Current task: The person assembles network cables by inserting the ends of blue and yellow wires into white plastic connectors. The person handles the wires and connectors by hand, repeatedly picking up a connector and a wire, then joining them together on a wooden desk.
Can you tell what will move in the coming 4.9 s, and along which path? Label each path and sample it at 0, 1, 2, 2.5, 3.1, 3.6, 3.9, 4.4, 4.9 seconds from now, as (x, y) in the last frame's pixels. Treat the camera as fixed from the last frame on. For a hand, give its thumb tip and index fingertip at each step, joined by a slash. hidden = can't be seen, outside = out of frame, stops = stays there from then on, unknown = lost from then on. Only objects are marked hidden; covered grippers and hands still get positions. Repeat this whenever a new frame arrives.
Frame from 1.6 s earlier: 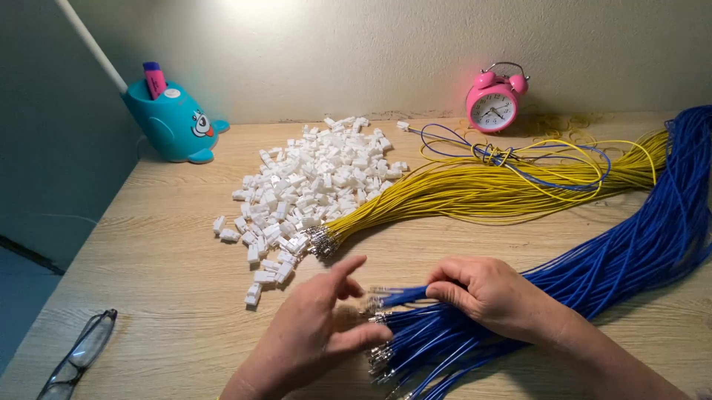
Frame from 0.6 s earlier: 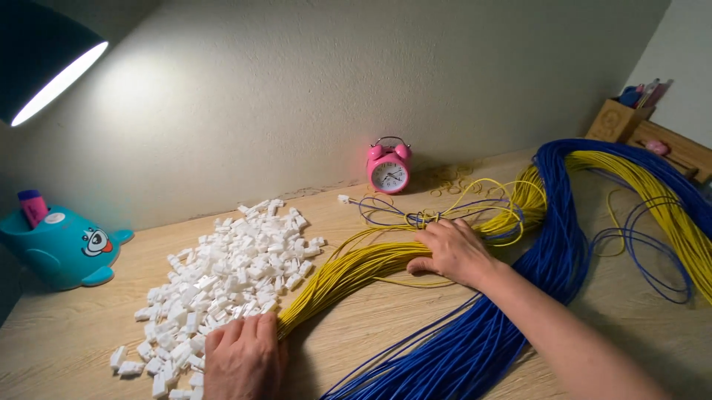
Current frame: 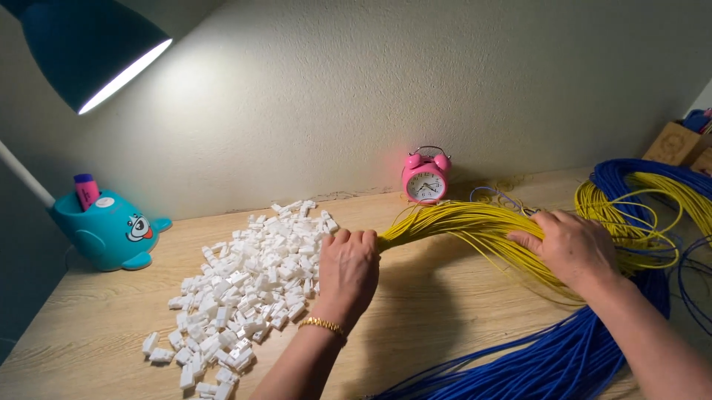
bundle of yellow wires: (523, 231) (501, 257) stops
tied blue and yellow cable with connector: (514, 204) (532, 234) stops
single blue wire: hidden hidden (471, 322) (477, 330) (485, 333) (484, 333) (484, 331) (474, 325) (471, 326)
left hand: (377, 240)/(371, 251) (297, 276)/(298, 247) (303, 352)/(309, 333) (309, 284)/(313, 288) (348, 320)/(342, 321) (348, 327)/(345, 311) stops
right hand: (512, 236)/(540, 228) (417, 352)/(410, 340) (371, 321)/(371, 325) (385, 298)/(386, 303) (383, 300)/(383, 303) (383, 304)/(389, 312) (380, 307)/(387, 315) (374, 315)/(383, 319) (372, 317)/(381, 321)

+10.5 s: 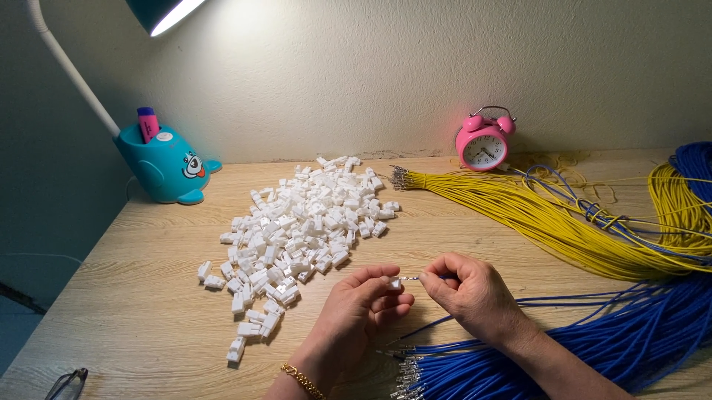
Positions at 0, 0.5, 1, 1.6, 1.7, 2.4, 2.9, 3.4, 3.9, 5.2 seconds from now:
left hand: (395, 285)/(397, 272) (401, 276)/(400, 289) (391, 277)/(389, 266) (394, 279)/(397, 269) stops

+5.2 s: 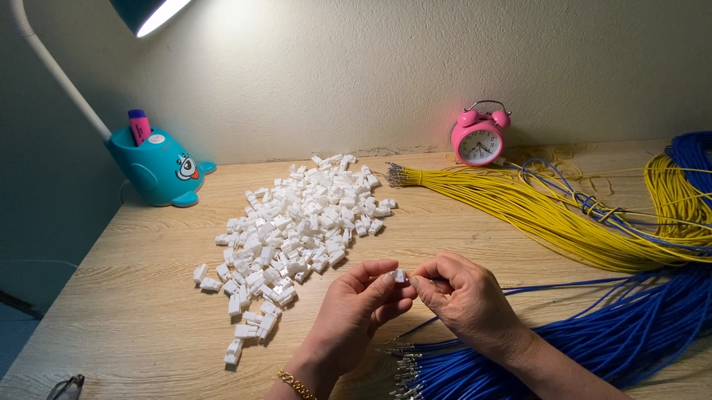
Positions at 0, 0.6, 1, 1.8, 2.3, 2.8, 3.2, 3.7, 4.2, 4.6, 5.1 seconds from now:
tied blue and yellow cable with connector: (591, 206) (591, 206) (591, 206) (591, 206) (592, 195) (599, 205) (582, 208) (509, 256) stops
single blue wire: (521, 289) (522, 291) (520, 288) (543, 290) (531, 292) (520, 301) (515, 302) (546, 289) stops
right hand: (415, 281)/(416, 286) (414, 279)/(417, 285) (411, 278)/(414, 285) (416, 274)/(417, 279) (537, 165)/(531, 166) (529, 169)/(528, 173) (493, 195)/(483, 191) (415, 257)/(410, 254) (419, 259)/(418, 260) stops

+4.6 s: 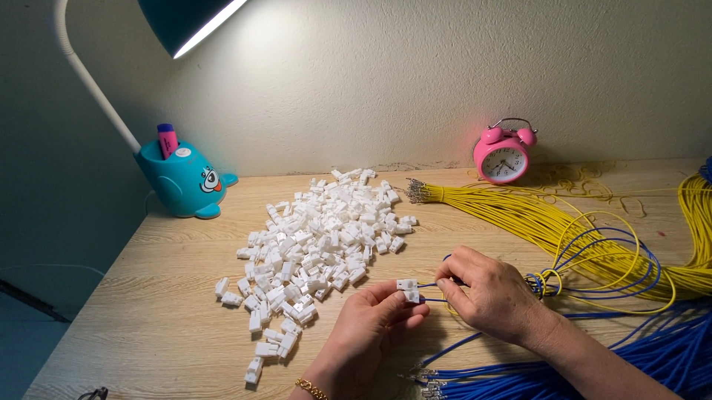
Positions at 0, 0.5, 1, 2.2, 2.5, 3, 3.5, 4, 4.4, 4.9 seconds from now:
tied blue and yellow cable with connector: (542, 283) (542, 283) (543, 284) (592, 138) (546, 134) (507, 184) (488, 188) stops
single blue wire: (578, 317) (578, 318) (582, 320) (520, 315) (517, 306) (515, 312) (508, 335) (510, 351) (568, 350) (626, 375)
white plastic connector: (411, 297) (409, 297) (409, 297) (412, 300) (416, 301) (418, 304) (417, 301) (408, 295) (405, 291) (419, 313)
single blue wire: hidden hidden hidden hidden hidden hidden (527, 320) (527, 320) (527, 320) (591, 312)
left hand: (410, 293)/(418, 289) (410, 296)/(419, 290) (413, 296)/(422, 291) (411, 298)/(411, 288) (408, 298)/(414, 291) (414, 300)/(417, 292) (414, 299)/(416, 290) (409, 296)/(411, 282) (405, 297)/(410, 280) (414, 312)/(425, 303)
right hand: (442, 283)/(443, 285) (443, 283)/(444, 284) (443, 284)/(444, 285) (584, 24)/(585, 31) (524, 35)/(521, 39) (434, 147)/(430, 149) (429, 266)/(423, 258) (479, 290)/(476, 290) (523, 256)/(514, 249) (474, 328)/(473, 323)

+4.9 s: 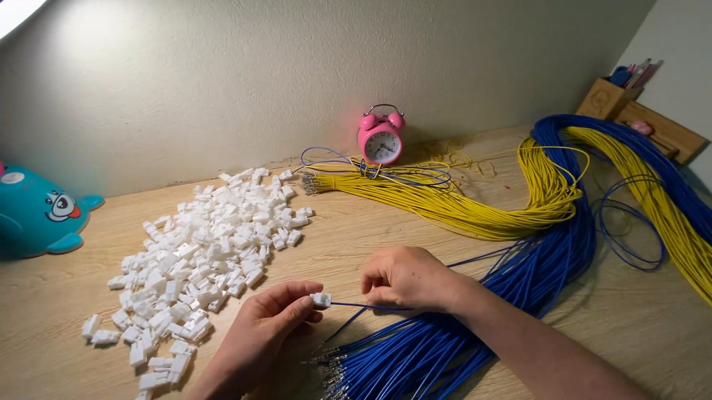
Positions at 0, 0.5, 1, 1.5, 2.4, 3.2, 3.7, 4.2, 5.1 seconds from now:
single blue wire: (406, 309) (374, 319) (384, 292) stops
white plastic connector: (320, 300) (313, 286) (305, 281) (305, 281) hidden hidden hidden hidden hidden
single blue wire: (456, 264) (425, 246) (444, 253) (442, 263) (418, 262) (421, 262) (418, 266) stops
left hand: (311, 301)/(323, 290) (306, 290)/(310, 279) (288, 251)/(287, 238) (283, 233)/(287, 237) (302, 292)/(300, 273) (301, 289)/(303, 276) stops
right hand: (369, 302)/(368, 298) (380, 227)/(384, 232) (352, 213)/(349, 213) (345, 231)/(341, 231) (326, 276)/(327, 275) (327, 277)/(329, 276) (324, 285)/(326, 284) (322, 287)/(324, 291) (327, 283)/(331, 287)

